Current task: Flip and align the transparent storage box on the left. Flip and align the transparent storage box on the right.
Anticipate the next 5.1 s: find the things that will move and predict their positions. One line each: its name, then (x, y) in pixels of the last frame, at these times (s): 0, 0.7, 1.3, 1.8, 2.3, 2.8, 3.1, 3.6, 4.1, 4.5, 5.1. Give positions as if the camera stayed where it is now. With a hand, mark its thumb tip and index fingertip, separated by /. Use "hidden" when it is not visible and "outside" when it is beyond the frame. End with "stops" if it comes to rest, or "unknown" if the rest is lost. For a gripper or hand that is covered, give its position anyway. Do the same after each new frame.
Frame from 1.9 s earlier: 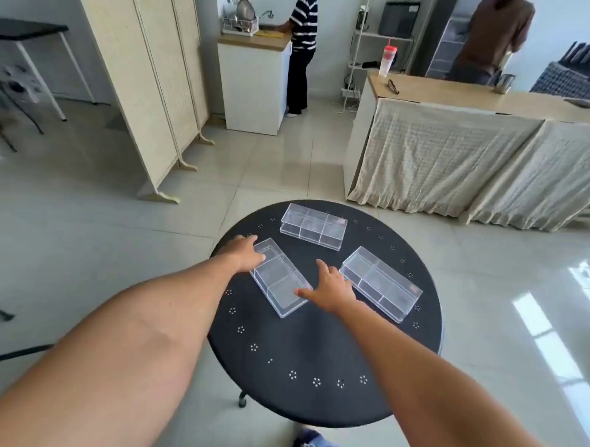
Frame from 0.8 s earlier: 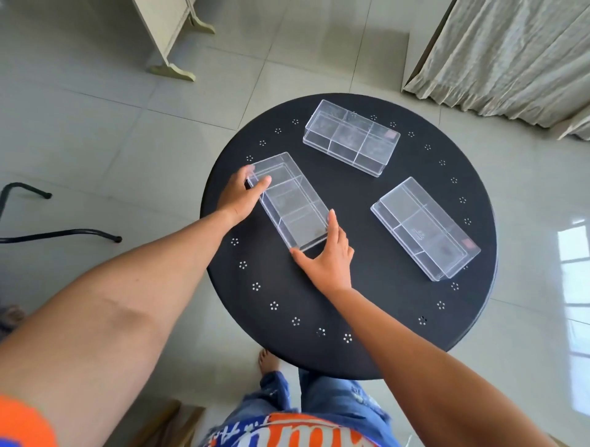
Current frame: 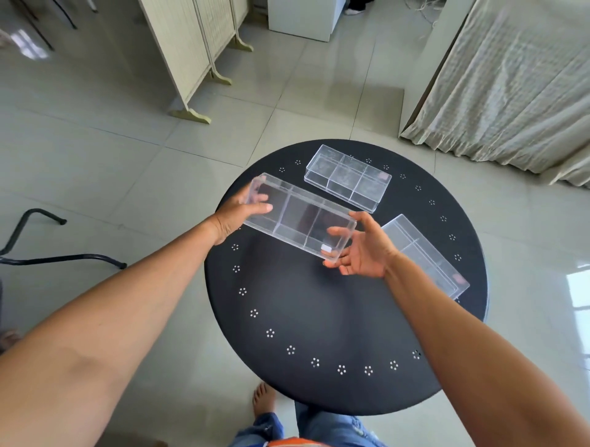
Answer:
clear plastic compartment box: (299, 218) (282, 228) (278, 234) (288, 232) stops
clear plastic compartment box: (426, 257) (426, 257) (426, 257) (426, 257) (426, 257) (417, 262) (418, 258) (429, 244) (434, 255) (434, 261) (432, 263)
left hand: (271, 209)/(269, 180) (255, 219)/(248, 224) (250, 225)/(247, 227) (261, 206)/(258, 190) (360, 243)/(364, 225) (394, 265)/(381, 221) (395, 263)/(389, 223) (394, 255)/(389, 210) (401, 248)/(396, 222) (407, 250)/(393, 251) (401, 257)/(390, 255)
right hand: (346, 217)/(328, 235) (313, 229)/(321, 244) (313, 238)/(316, 251) (348, 239)/(344, 246) (436, 275)/(465, 276) (422, 312)/(472, 285) (428, 305)/(462, 276) (470, 266)/(457, 263) (507, 253)/(459, 272) (476, 274)/(466, 284) (482, 282)/(469, 277)

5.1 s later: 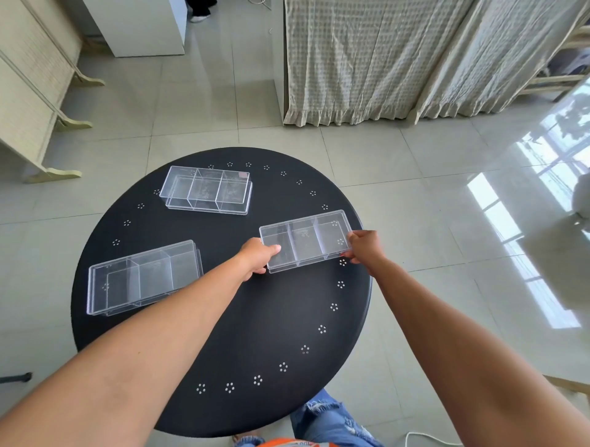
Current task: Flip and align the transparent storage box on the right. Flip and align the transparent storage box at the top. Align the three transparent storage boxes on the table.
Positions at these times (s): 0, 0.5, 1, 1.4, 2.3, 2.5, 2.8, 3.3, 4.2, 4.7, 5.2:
clear plastic compartment box: (206, 190) (206, 190) (206, 190) (206, 188) (220, 173) stops
left hand: (278, 246)/(273, 247) (252, 220)/(240, 209) (189, 203)/(155, 171) (189, 217)/(149, 180) (192, 191)/(176, 163) (190, 182)/(177, 165) (187, 171)/(178, 169) (192, 174)/(188, 178) (189, 178)/(173, 173) (160, 192)/(156, 187) (103, 271)/(79, 260)
right hand: (353, 238)/(343, 238) (331, 208)/(336, 197) (246, 209)/(266, 168) (233, 215)/(248, 166) (248, 158)/(252, 167) (252, 143)/(253, 168) (243, 148)/(247, 169) (251, 156)/(255, 169) (256, 163)/(254, 174) (256, 172)/(260, 172) (201, 251)/(212, 243)

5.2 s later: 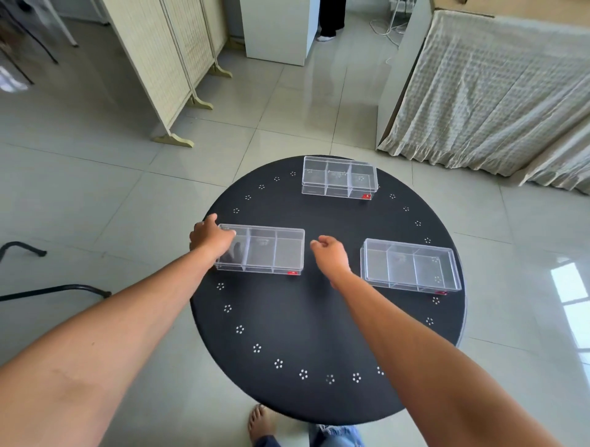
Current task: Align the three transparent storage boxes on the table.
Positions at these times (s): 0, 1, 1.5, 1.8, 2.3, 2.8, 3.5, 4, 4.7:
clear plastic compartment box: (261, 250) (299, 280) (329, 301) (334, 300) stops
clear plastic compartment box: (410, 266) (410, 266) (410, 266) (410, 266) (410, 266) (410, 266) (407, 259) (355, 239) (337, 252)
left hand: (231, 232)/(214, 216) (261, 285)/(264, 274) (289, 308)/(297, 296) (297, 309)/(303, 298) (296, 295)/(284, 273) (355, 256)/(347, 241) (381, 246)/(367, 243) (326, 229)/(317, 226) (300, 231)/(293, 242)
right hand: (313, 243)/(318, 239) (343, 297)/(333, 286) (373, 321)/(361, 312) (376, 318)/(368, 309) (386, 302)/(394, 298) (449, 283)/(460, 276) (452, 266)/(440, 269) (403, 244)/(394, 251) (385, 255)/(372, 266)

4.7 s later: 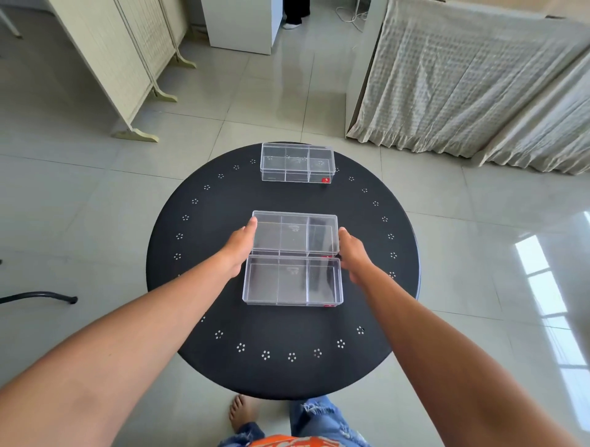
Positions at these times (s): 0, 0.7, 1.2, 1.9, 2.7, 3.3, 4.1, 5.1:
clear plastic compartment box: (298, 163) (298, 163) (298, 163) (298, 163) (298, 163) (297, 163) (293, 193) (294, 197)
left hand: (254, 216)/(251, 227) (245, 227)/(256, 243) (248, 227)/(259, 242) (241, 212)/(241, 229) (256, 144)/(250, 159) (267, 139)/(265, 157) (257, 176)/(255, 186) (261, 179)/(256, 190)
right hand: (339, 234)/(328, 245) (340, 238)/(330, 253) (340, 237)/(329, 252) (352, 226)/(341, 247) (340, 157)/(332, 168) (331, 158)/(322, 166) (334, 191)/(324, 200) (335, 195)/(326, 204)

